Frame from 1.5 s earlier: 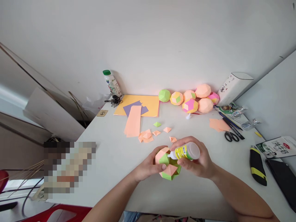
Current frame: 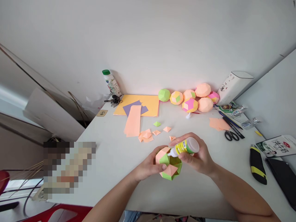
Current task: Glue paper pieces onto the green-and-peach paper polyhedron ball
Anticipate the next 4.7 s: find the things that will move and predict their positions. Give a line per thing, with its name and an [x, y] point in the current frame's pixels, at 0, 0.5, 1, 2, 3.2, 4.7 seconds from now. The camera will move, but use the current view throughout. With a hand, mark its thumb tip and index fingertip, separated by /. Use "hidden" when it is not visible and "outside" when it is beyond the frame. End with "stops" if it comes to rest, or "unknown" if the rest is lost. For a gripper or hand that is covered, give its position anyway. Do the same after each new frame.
green-and-peach paper polyhedron ball: [168, 163] [169, 164] [168, 164] [168, 163] [168, 163] [165, 155]
glue bottle with yellow label: [184, 147] [184, 144] [183, 144] [183, 141] [184, 140] [188, 127]
left hand: [166, 166]/[170, 149] [167, 167]/[171, 149] [166, 167]/[170, 149] [166, 167]/[170, 148] [166, 166]/[170, 148] [166, 163]/[161, 140]
right hand: [178, 155]/[177, 144] [180, 148]/[180, 142] [179, 146]/[179, 142] [181, 139]/[179, 139] [182, 136]/[179, 138] [171, 142]/[171, 141]

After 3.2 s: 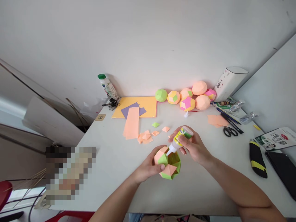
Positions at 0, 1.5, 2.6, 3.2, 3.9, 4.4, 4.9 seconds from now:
green-and-peach paper polyhedron ball: [167, 163] [164, 155] [168, 162] [168, 162] [169, 164] [172, 172] [172, 172]
glue bottle with yellow label: [180, 139] [185, 125] [185, 125] [185, 125] [184, 124] [181, 134] [178, 139]
folded peach paper piece: hidden [170, 138] [167, 138] [165, 143] [167, 145] [172, 150] [170, 149]
left hand: [165, 166]/[169, 147] [165, 162]/[160, 140] [165, 173]/[166, 144] [166, 172]/[166, 143] [164, 177]/[173, 148] [168, 185]/[176, 153] [168, 184]/[176, 152]
right hand: [178, 135]/[176, 137] [170, 142]/[171, 140] [172, 138]/[170, 140] [174, 133]/[172, 134] [186, 122]/[186, 123] [182, 130]/[182, 130] [177, 141]/[178, 135]

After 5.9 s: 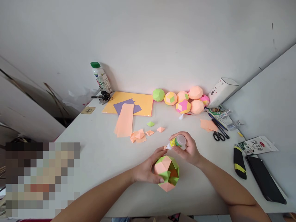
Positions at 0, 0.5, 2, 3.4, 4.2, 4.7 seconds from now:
green-and-peach paper polyhedron ball: [167, 173] [166, 173] [167, 170] [165, 164] [160, 152] [161, 153]
glue bottle with yellow label: [177, 142] [176, 143] [183, 128] [180, 128] stops
folded peach paper piece: [166, 148] [165, 148] [166, 146] [163, 143] [175, 140] [168, 151]
left hand: [162, 185]/[170, 151] [162, 184]/[170, 151] [163, 180]/[170, 149] [162, 169]/[169, 146] [160, 159]/[158, 139] [162, 161]/[159, 140]
right hand: [172, 147]/[174, 139] [172, 147]/[174, 139] [180, 128]/[184, 128] [165, 144]/[167, 145] [177, 138]/[177, 140] [170, 148]/[170, 150]

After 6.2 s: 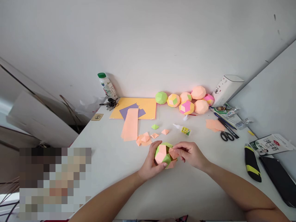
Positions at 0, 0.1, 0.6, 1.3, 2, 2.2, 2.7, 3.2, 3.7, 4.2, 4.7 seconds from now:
folded peach paper piece: [173, 153] [173, 153] [173, 154] [172, 156] [172, 156] [172, 157] [174, 159] [175, 155] [176, 153] [174, 152] [172, 154]
right hand: [174, 149]/[172, 151] [174, 149]/[172, 151] [174, 150]/[172, 152] [172, 154]/[171, 155] [171, 158]/[172, 157] [171, 162]/[174, 161] [172, 163]/[178, 165] [172, 156]/[177, 159] [172, 161]/[180, 160] [172, 163]/[178, 163] [173, 161]/[171, 158]

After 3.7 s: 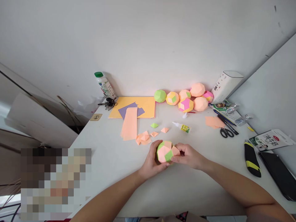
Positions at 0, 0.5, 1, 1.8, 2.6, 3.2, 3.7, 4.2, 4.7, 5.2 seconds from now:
green-and-peach paper polyhedron ball: [166, 153] [167, 153] [167, 156] [165, 158] [164, 165] stops
folded peach paper piece: [175, 151] [173, 150] [172, 152] [166, 152] hidden hidden hidden hidden hidden hidden
left hand: [169, 165]/[163, 141] [168, 163]/[162, 140] [163, 155]/[164, 140] [163, 159]/[165, 147] [152, 141]/[161, 143] [153, 141]/[159, 147] [157, 145]/[162, 153] [157, 145]/[162, 154] [157, 143]/[161, 153] [156, 143]/[160, 151]
right hand: [172, 159]/[180, 158] [172, 161]/[178, 161] [173, 159]/[170, 156] [174, 160]/[172, 159] [165, 131]/[166, 132] [165, 132]/[166, 135] [165, 133]/[165, 136] [165, 129]/[166, 133] [165, 126]/[163, 126] [166, 126]/[164, 125]

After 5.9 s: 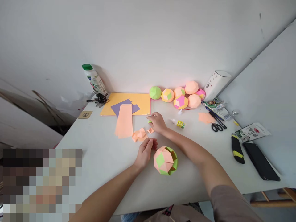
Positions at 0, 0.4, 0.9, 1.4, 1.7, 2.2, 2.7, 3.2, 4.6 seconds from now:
glue bottle with yellow label: [179, 123] [179, 123] [179, 123] [179, 122] [176, 122] [171, 128] [170, 133] stops
folded green paper piece: [150, 121] [159, 136] [153, 137] [158, 140] [158, 141] [156, 142] stops
right hand: [150, 123]/[146, 119] [161, 136]/[159, 135] [161, 140]/[153, 139] [179, 124]/[175, 119] [174, 126]/[174, 119] [171, 130]/[171, 125] [168, 140]/[168, 129] stops

